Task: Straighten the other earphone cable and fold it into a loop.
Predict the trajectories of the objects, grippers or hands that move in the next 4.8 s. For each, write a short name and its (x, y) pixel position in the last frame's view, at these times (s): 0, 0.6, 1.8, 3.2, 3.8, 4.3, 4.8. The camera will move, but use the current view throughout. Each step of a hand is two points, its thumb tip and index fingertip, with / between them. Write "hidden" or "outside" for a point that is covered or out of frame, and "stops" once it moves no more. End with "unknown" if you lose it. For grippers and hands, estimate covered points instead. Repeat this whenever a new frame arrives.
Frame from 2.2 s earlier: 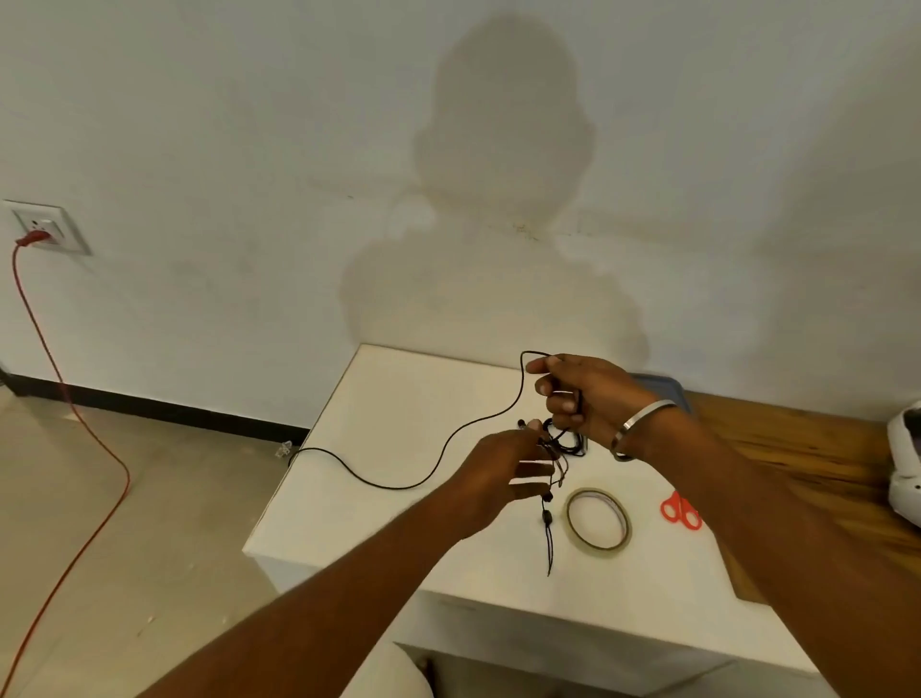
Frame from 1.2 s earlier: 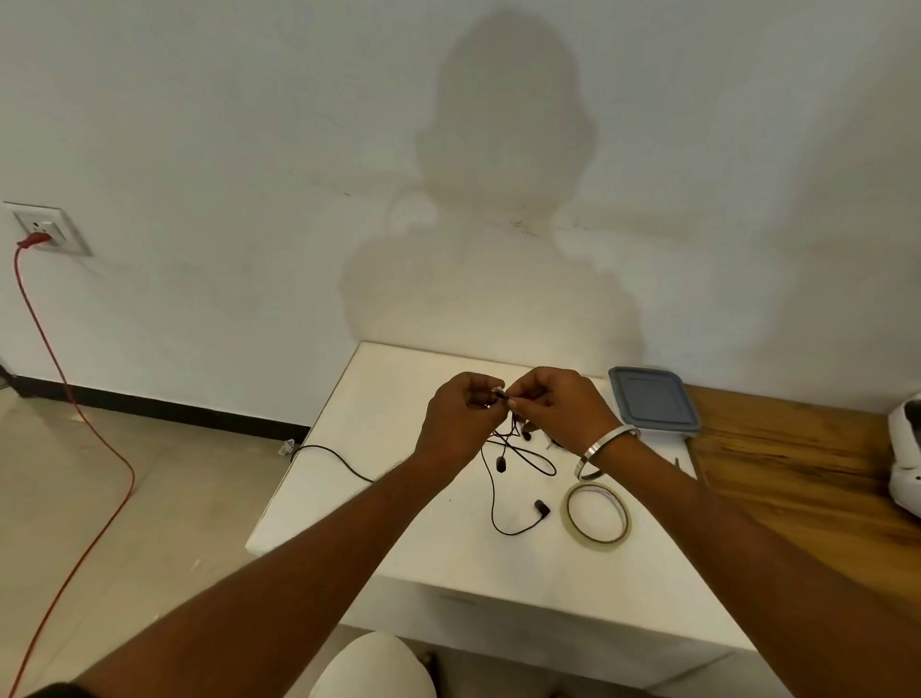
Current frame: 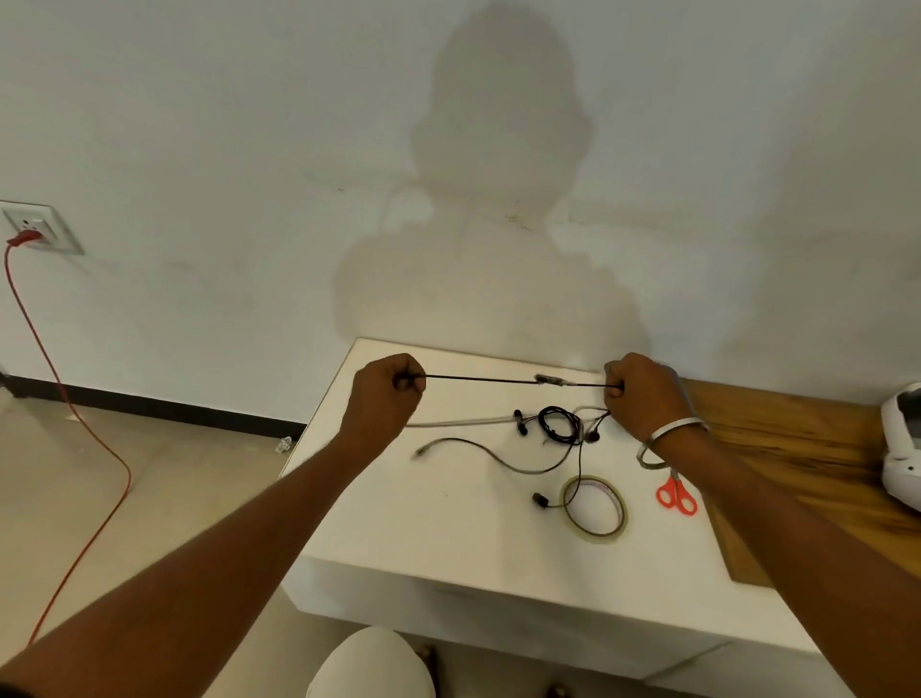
black wired earphones: (518, 383) (523, 383) (495, 480) (490, 470) (491, 473) (491, 469) (485, 469)
left hand: (410, 389)/(424, 389) (392, 360)/(376, 385) (368, 447)/(368, 430) (518, 410)/(516, 413) (501, 403)/(511, 405) (490, 394)/(506, 399) (469, 389)/(490, 390)
right hand: (621, 387)/(621, 402) (648, 388)/(664, 404) (651, 424)/(644, 423) (535, 391)/(534, 394) (538, 389)/(533, 389) (536, 400)/(518, 400) (518, 430)/(508, 417)

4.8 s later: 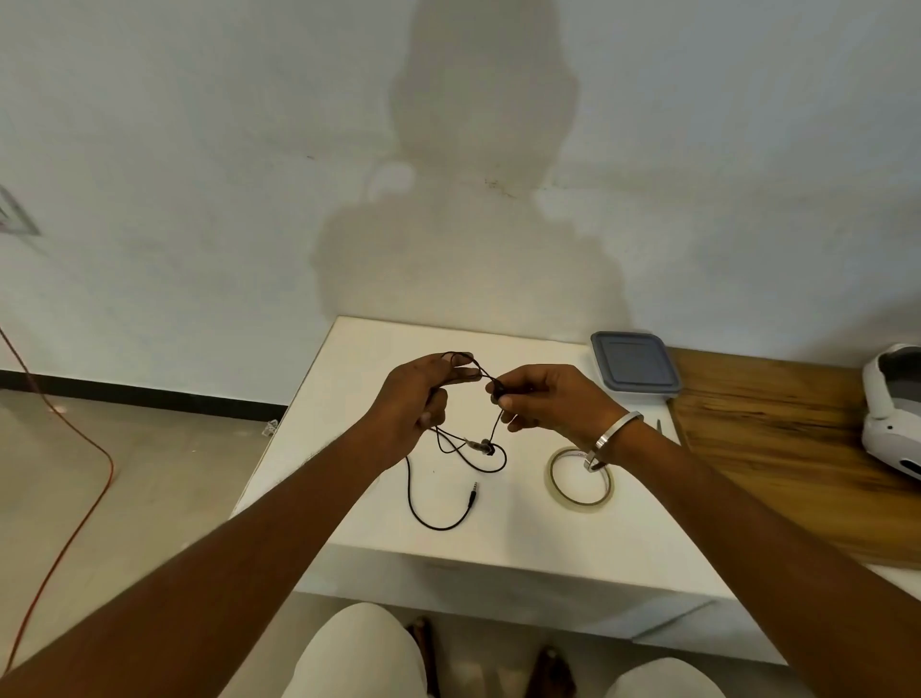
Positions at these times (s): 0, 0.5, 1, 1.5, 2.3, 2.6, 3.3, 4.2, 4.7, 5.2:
black wired earphones: (469, 443) (471, 451) (464, 449) (465, 457) (464, 457) (463, 461) (463, 461) stops
left hand: (450, 363)/(472, 363) (468, 375)/(489, 376) (456, 360)/(479, 374) (466, 375)/(481, 379) (466, 380)/(478, 384) (460, 380)/(468, 380) (455, 383)/(464, 382) (464, 395)/(482, 393) (463, 400)/(475, 393) (468, 414)/(482, 402)
right hand: (502, 403)/(491, 390) (501, 378)/(500, 397) (517, 397)/(491, 391) (477, 387)/(481, 382) (499, 390)/(493, 380) (493, 400)/(483, 383) (492, 395)/(488, 397) (484, 401)/(490, 380) (497, 378)/(512, 390) (515, 388)/(518, 374)

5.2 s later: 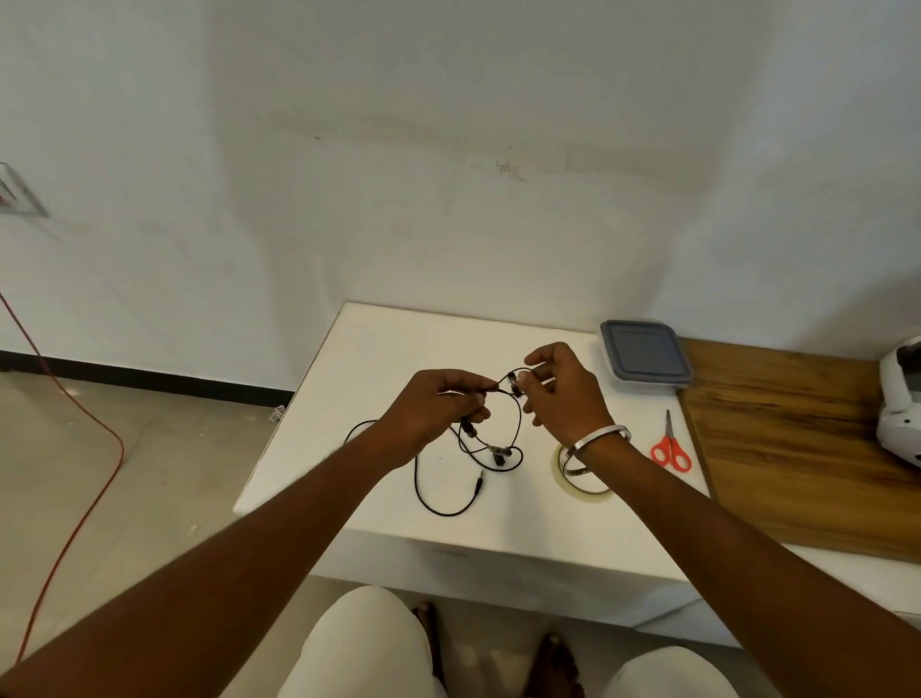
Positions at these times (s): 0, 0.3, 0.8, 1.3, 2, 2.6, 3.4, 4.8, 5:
black wired earphones: (475, 442) (475, 449) (473, 454) (471, 454) (470, 433) (472, 429) (516, 399) (453, 350) (441, 354)
left hand: (476, 401)/(491, 389) (478, 405)/(487, 373) (480, 404)/(485, 373) (467, 396)/(484, 369) (444, 388)/(448, 358) (500, 368)/(512, 361) (512, 384)/(524, 392) (434, 335)/(431, 354) (408, 339)/(406, 357)
right hand: (524, 375)/(528, 361) (520, 375)/(499, 366) (488, 390)/(506, 402) (474, 401)/(478, 414) (543, 372)/(546, 368) (530, 411)/(536, 378) (587, 330)/(565, 337) (573, 392)/(568, 406) (604, 397)/(597, 409)

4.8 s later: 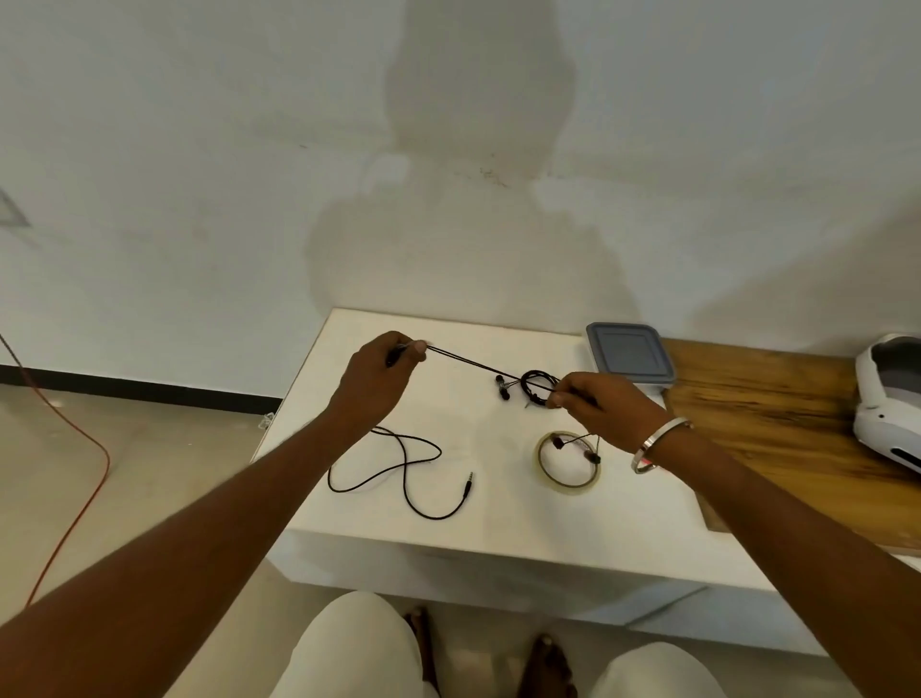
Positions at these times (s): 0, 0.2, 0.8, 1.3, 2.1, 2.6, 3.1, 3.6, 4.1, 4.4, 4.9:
black wired earphones: (439, 354) (427, 358) (468, 433) (465, 437) (445, 433) (443, 435) (425, 417) (446, 414) (471, 405) (466, 379) (418, 399)
left hand: (420, 339)/(418, 359) (394, 344)/(393, 362) (484, 391)/(502, 362) (478, 397)/(503, 397) (463, 380)/(472, 399) (475, 324)/(511, 327) (429, 325)/(457, 330) (465, 368)/(483, 424) (480, 349)/(516, 382) (461, 319)/(503, 334) (424, 319)/(457, 331)
right hand: (557, 393)/(553, 407) (588, 398)/(582, 410) (544, 407)/(533, 398) (507, 406)/(490, 407) (500, 375)/(495, 361) (476, 373)/(461, 382) (444, 448)/(426, 452) (492, 360)/(483, 366) (491, 384)/(482, 391) (461, 402)/(452, 422) (449, 468)/(431, 472)

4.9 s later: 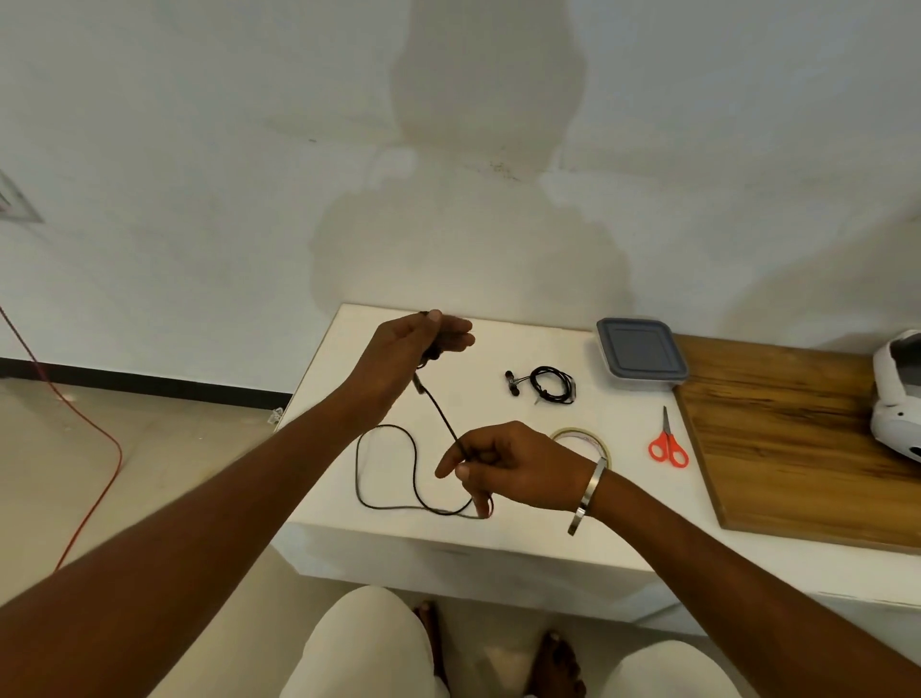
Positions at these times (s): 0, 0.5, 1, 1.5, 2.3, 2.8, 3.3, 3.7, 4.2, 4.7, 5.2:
black wired earphones: (429, 394) (449, 411) (473, 422) (475, 396) (477, 425) (458, 369) (452, 375) (457, 416) (472, 360) (447, 370) (485, 417)
left hand: (436, 314)/(469, 327) (468, 366)/(483, 417) (491, 375)/(514, 417) (485, 348)/(517, 368) (486, 380)/(518, 406) (462, 318)/(490, 337) (464, 333)/(494, 355) (472, 370)/(487, 433) (466, 312)/(499, 334) (451, 329)/(477, 364) (497, 368)/(523, 420)
right hand: (460, 464)/(443, 468) (507, 356)/(492, 368) (517, 344)/(509, 355) (502, 379)/(488, 383) (526, 331)/(513, 342) (469, 408)/(452, 415) (459, 444)/(442, 441) (508, 350)/(498, 356) (490, 402)/(478, 422) (478, 451)/(460, 460) (529, 340)/(524, 350)

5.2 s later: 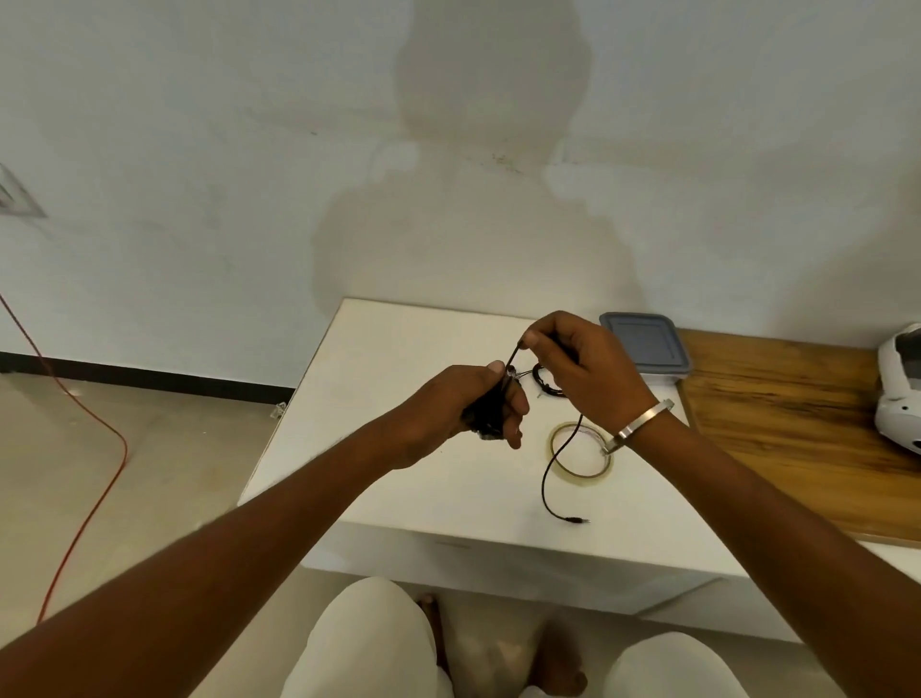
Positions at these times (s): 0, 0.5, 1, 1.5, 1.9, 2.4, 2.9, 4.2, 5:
black wired earphones: (488, 410) (496, 379) (456, 360) (482, 412) (493, 391) (472, 384) (470, 420) (486, 446) (483, 451)
left hand: (500, 361)/(525, 413) (495, 331)/(531, 365) (454, 314)/(485, 344) (498, 367)/(514, 417) (507, 345)/(520, 387) (478, 347)/(503, 379) (481, 356)/(505, 433) (486, 433)/(494, 398) (488, 431)/(489, 418)
right hand: (532, 333)/(526, 343) (499, 402)/(488, 425) (472, 499)/(451, 501) (524, 335)/(521, 348) (511, 372)/(511, 389) (471, 426)/(462, 419) (489, 406)/(477, 403) (503, 414)/(491, 414) (496, 454)/(482, 442)

